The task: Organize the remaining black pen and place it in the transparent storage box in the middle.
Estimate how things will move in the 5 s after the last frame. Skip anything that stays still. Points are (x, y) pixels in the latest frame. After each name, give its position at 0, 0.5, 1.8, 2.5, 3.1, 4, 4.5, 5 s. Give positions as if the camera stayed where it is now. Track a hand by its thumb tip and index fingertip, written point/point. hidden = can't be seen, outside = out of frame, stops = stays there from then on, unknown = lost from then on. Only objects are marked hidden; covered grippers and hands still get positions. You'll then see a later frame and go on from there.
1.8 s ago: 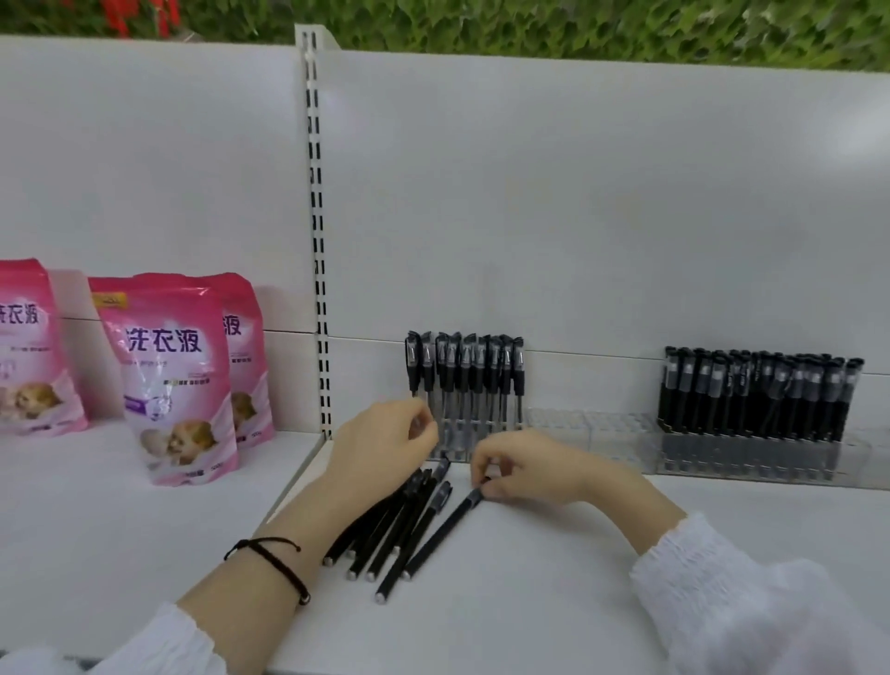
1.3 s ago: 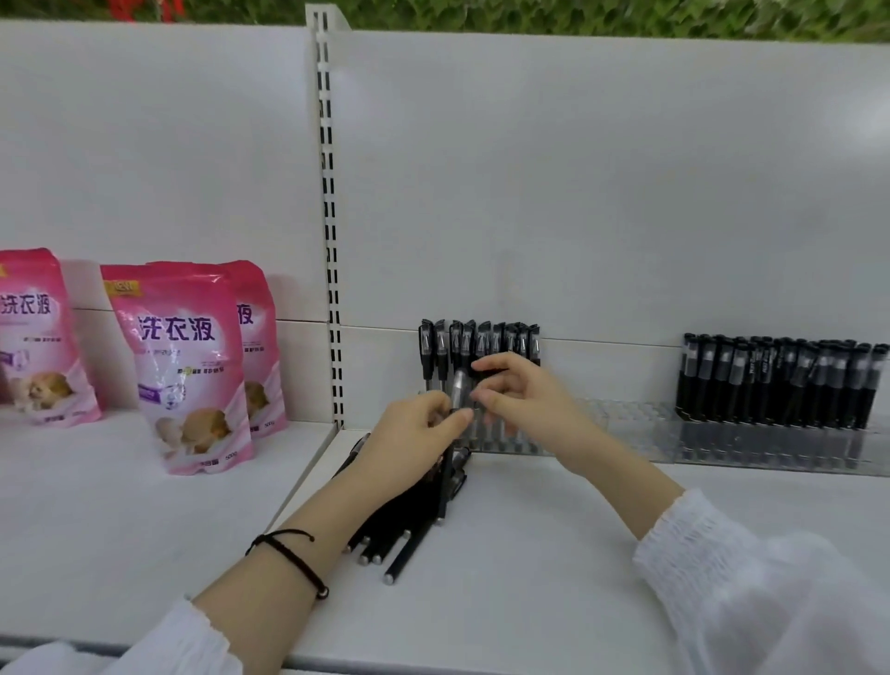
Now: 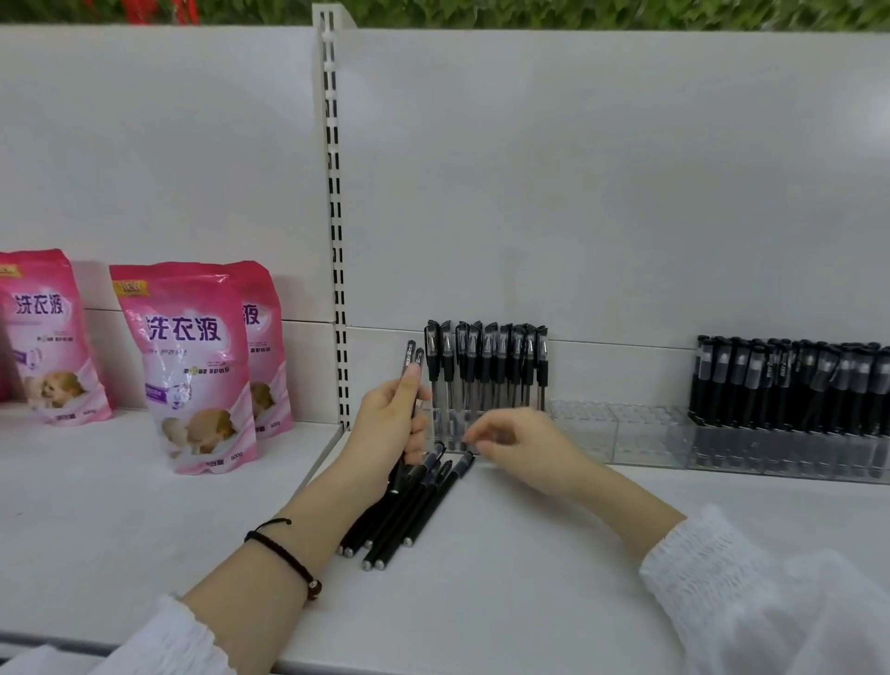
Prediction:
bunch of black pens: (406, 415) (412, 424) (394, 404) (412, 416) (433, 438) (386, 385) (383, 388) (396, 399)
left hand: (417, 362)/(427, 398) (436, 386)/(439, 417) (405, 365)/(404, 393) (446, 382)/(444, 406) (467, 399)/(482, 430) (402, 351)/(403, 383) (401, 356)/(402, 385) (421, 372)/(415, 396)
right hand: (475, 443)/(461, 441) (472, 450)/(466, 447) (440, 485)/(454, 475) (474, 495)/(482, 474) (475, 374)/(479, 383) (423, 450)/(455, 464) (432, 477)/(449, 456) (438, 495)/(443, 481)

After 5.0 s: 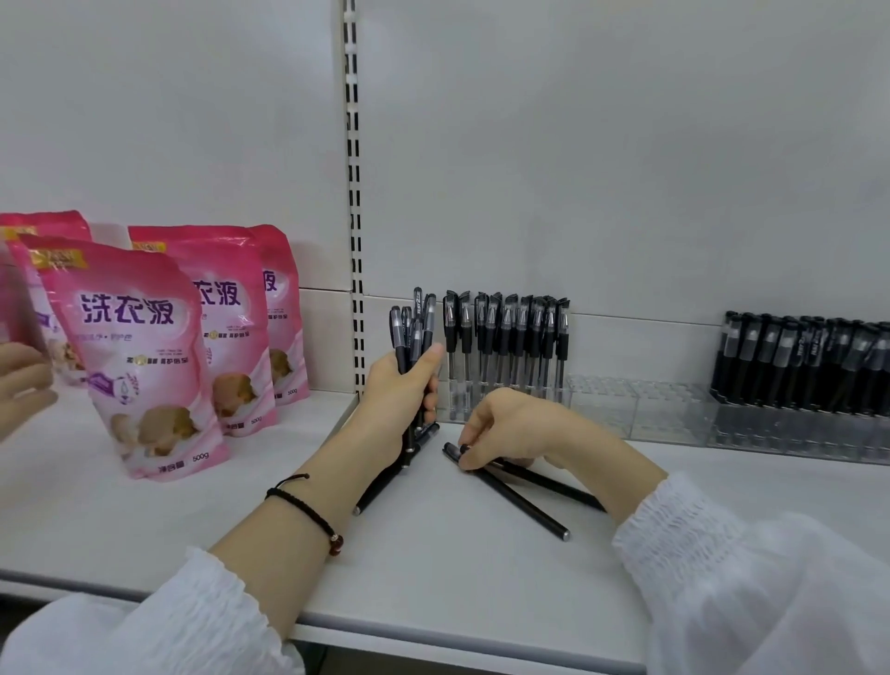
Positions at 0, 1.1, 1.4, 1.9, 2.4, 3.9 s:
bunch of black pens: (414, 369) (465, 396) (444, 389) (369, 341) (372, 349) (447, 388)
left hand: (439, 342)/(434, 366) (488, 366)/(509, 383) (484, 365)/(478, 378) (401, 319)/(389, 337) (401, 324)/(391, 343) (481, 367)/(483, 376)
right hand: (455, 464)/(460, 451) (490, 337)/(490, 329) (477, 339)/(481, 329) (408, 420)/(432, 423) (422, 449)/(438, 418) (460, 325)/(478, 307)

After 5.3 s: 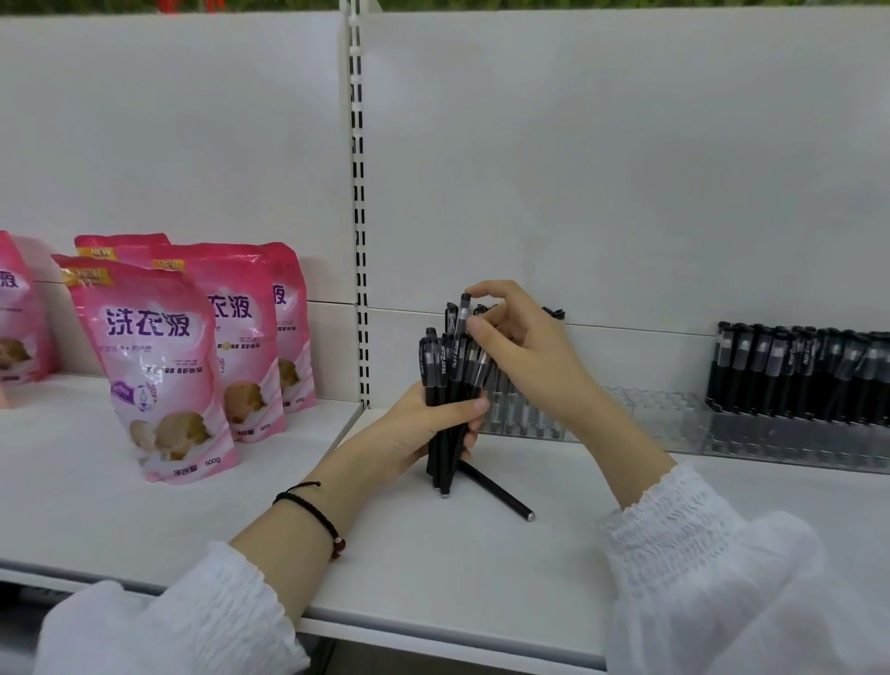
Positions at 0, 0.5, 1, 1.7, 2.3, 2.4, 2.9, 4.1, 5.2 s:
bunch of black pens: (451, 397) (452, 387) (716, 389) outside (883, 409) (887, 410) (889, 412) outside (872, 421)
left hand: (494, 406)/(484, 412) (477, 389)/(464, 395) (742, 389)/(740, 393) outside outside outside outside outside outside
right hand: (468, 317)/(464, 292) (551, 407)/(543, 401) (765, 425)/(751, 420) outside outside outside outside outside outside

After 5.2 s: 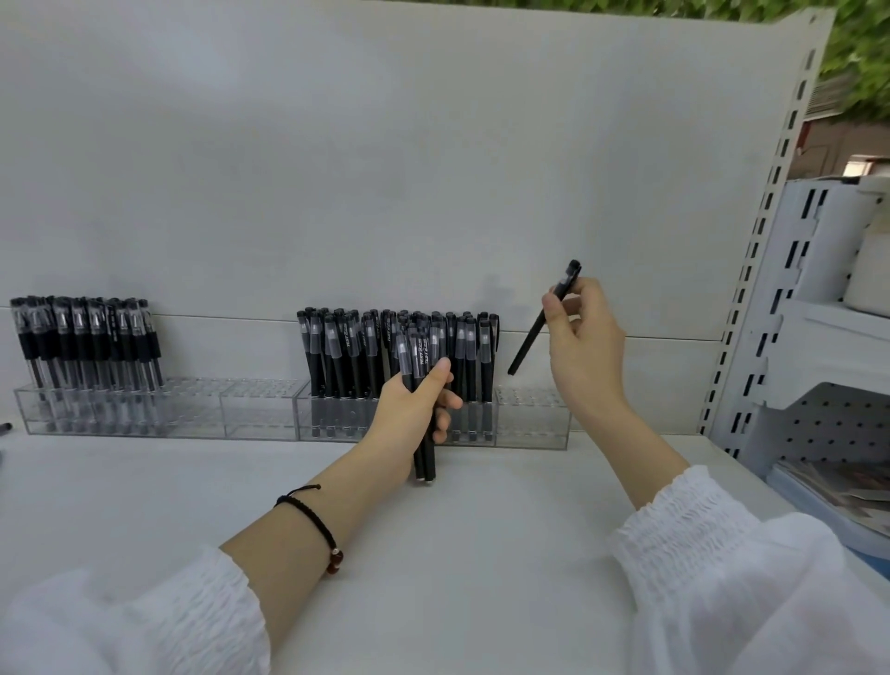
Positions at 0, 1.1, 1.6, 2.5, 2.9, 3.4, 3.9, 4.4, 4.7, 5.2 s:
bunch of black pens: (423, 397) (423, 398) (440, 402) (428, 404) (428, 405) (436, 406) (424, 401) (434, 408) (434, 409) (445, 412)
black pen: (544, 317) (505, 363) (502, 364) (502, 364) hidden hidden hidden hidden hidden hidden
black pen: hidden hidden (460, 382) (521, 338) (504, 362) hidden hidden hidden hidden hidden
black pen: hidden hidden hidden hidden hidden (461, 386) (509, 339) (523, 339) (526, 343) (503, 365)
left hand: (448, 358)/(451, 379) (450, 355)/(453, 378) (469, 370)/(436, 350) (449, 352)/(450, 371) (443, 372)/(440, 376) (466, 369)/(471, 369) (449, 355)/(460, 359) (454, 362)/(458, 375) (454, 363)/(457, 375) (471, 367)/(479, 376)
right hand: (550, 292)/(551, 293) (500, 351)/(508, 349) (473, 337)/(480, 364) (529, 308)/(523, 314) (502, 344)/(505, 363) (474, 343)/(473, 360) (534, 301)/(534, 308) (531, 308)/(536, 309) (530, 313)/(537, 314) (502, 354)/(517, 376)

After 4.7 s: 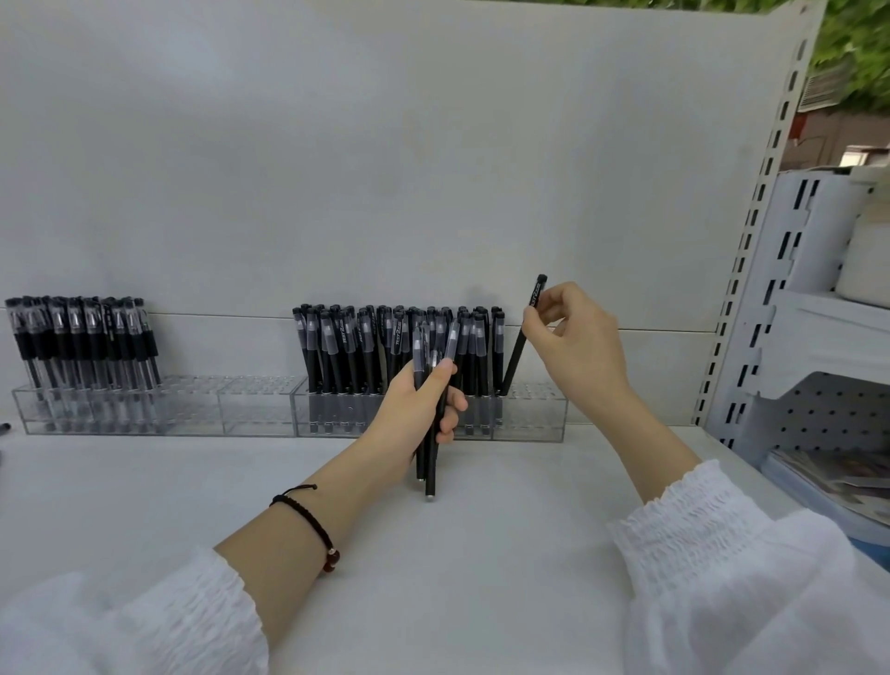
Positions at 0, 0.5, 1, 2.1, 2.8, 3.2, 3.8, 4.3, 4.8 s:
bunch of black pens: (431, 404) (442, 406) (436, 410) (440, 408) (439, 406) (444, 407) stops
black pen: (521, 337) (499, 359) hidden hidden hidden hidden hidden hidden hidden
black pen: hidden hidden (486, 357) (517, 361) (514, 363) (514, 363) hidden hidden hidden
black pen: hidden hidden hidden hidden (488, 341) (542, 331) (513, 361) hidden hidden
black pen: hidden hidden hidden hidden hidden hidden hidden (468, 387) (538, 333)
left hand: (450, 358)/(453, 369) (467, 361)/(475, 370) (460, 357)/(475, 368) (459, 365)/(473, 363) (464, 359)/(471, 360) (454, 372)/(455, 393) (462, 367)/(458, 385) (467, 369)/(473, 380) (457, 374)/(467, 401)
right hand: (525, 307)/(532, 308) (497, 348)/(513, 370) (503, 321)/(505, 326) (511, 338)/(523, 344) (507, 308)/(499, 316) (564, 292)/(556, 294) (522, 312)/(523, 339) (481, 338)/(485, 342) (555, 293)/(558, 290)

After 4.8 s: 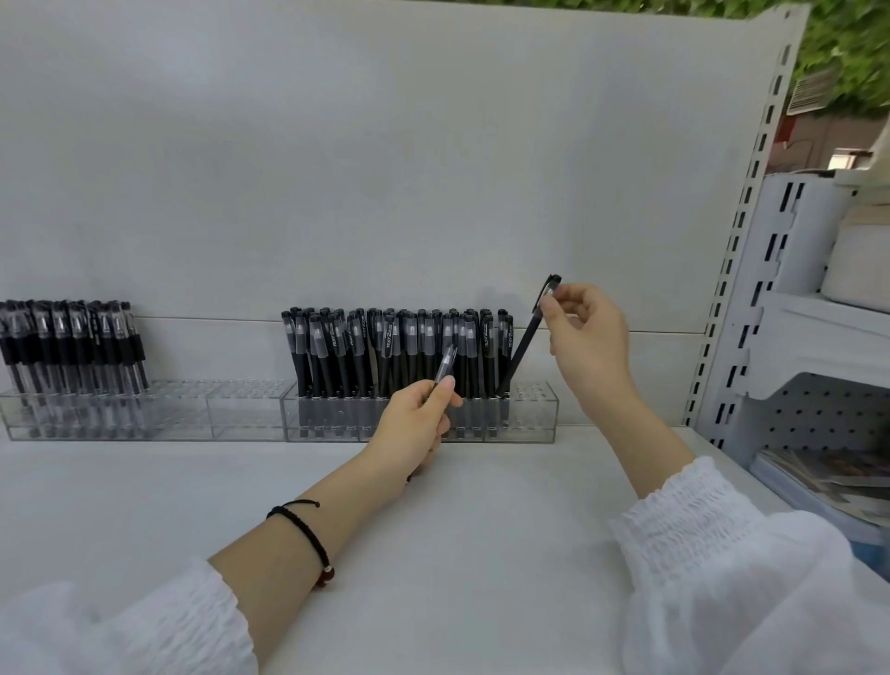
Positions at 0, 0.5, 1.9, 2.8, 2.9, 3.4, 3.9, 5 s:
pair of black pens: hidden hidden outside outside outside hidden hidden (4, 481)
black pen: (528, 335) (505, 361) hidden hidden hidden hidden hidden hidden
left hand: (448, 376)/(458, 403) (454, 378)/(466, 400) (483, 417)/(463, 408) (134, 452)/(145, 421) (98, 450)/(112, 419) outside outside outside
right hand: (545, 295)/(548, 292) (502, 335)/(520, 351) (522, 342)/(532, 355) (230, 441)/(252, 405) (181, 441)/(206, 401) (12, 425)/(57, 422) outside outside

